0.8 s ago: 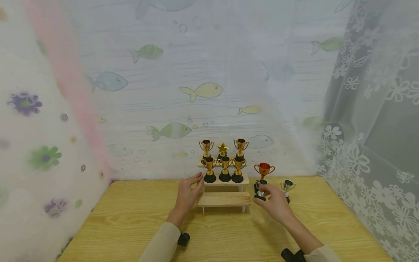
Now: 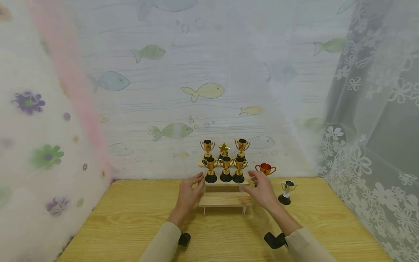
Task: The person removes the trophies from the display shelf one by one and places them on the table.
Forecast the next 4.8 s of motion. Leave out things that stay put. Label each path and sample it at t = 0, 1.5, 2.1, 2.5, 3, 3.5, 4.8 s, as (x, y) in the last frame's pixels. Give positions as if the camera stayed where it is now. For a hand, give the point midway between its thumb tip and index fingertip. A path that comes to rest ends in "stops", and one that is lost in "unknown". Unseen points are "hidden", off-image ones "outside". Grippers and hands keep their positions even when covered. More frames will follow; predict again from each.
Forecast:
gold cup trophy with black base: (239, 170) (240, 169) (241, 169) (243, 170) (245, 173) (249, 178) (264, 193)
right hand: (242, 178) (236, 175) (236, 175) (239, 177) (241, 180) (245, 186) (260, 201)

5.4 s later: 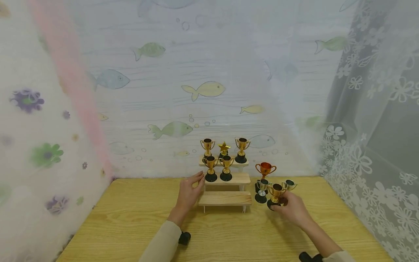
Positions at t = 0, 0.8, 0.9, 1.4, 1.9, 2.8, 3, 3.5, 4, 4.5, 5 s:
right hand: (270, 203) (275, 203) (275, 203) (274, 205) (274, 204) (277, 206) (279, 207) (279, 212) (268, 211) (251, 200) (236, 187)

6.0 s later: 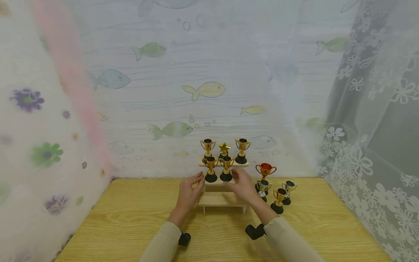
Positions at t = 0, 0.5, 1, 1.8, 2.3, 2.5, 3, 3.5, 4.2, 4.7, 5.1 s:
gold cup trophy with black base: (227, 169) (226, 169) (226, 168) (228, 169) (229, 171) (230, 172) (231, 175) (234, 179) (247, 188) (255, 194) (262, 198)
right hand: (226, 175) (224, 174) (224, 174) (225, 174) (226, 178) (226, 180) (228, 183) (231, 186) (244, 195) (251, 202) (256, 204)

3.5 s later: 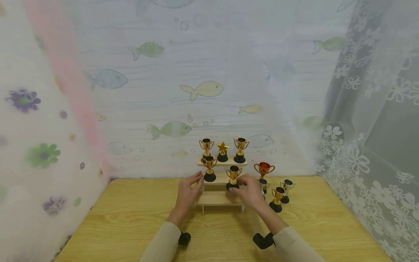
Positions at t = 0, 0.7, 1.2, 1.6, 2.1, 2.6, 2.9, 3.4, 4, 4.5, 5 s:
gold cup trophy with black base: (233, 178) (246, 187) (254, 193) (260, 197) (263, 202) stops
right hand: (230, 185) (242, 194) (250, 201) (255, 203) (259, 209) (259, 212) (259, 212) (258, 211) (260, 213) (264, 214) (254, 216)

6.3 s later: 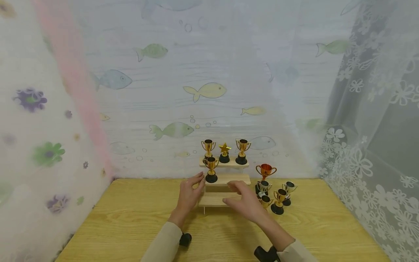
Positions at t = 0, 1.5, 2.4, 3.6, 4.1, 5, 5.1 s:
gold cup trophy with black base: (211, 170) (212, 170) (211, 169) (220, 174) (224, 180) (226, 193) (225, 194)
right hand: (223, 190) (210, 175) (209, 175) (216, 181) (219, 187) (222, 200) (222, 202)

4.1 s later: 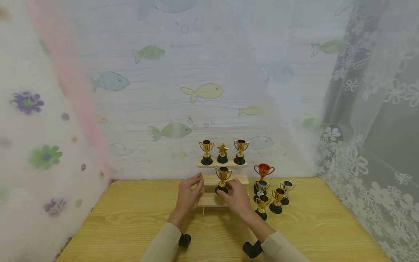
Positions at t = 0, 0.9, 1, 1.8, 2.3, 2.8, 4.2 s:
gold cup trophy with black base: (223, 180) (225, 194) (224, 194) (218, 204) (213, 209) (208, 217) (205, 220)
right hand: (218, 187) (221, 200) (220, 202) (214, 212) (209, 217) (206, 225) (206, 227)

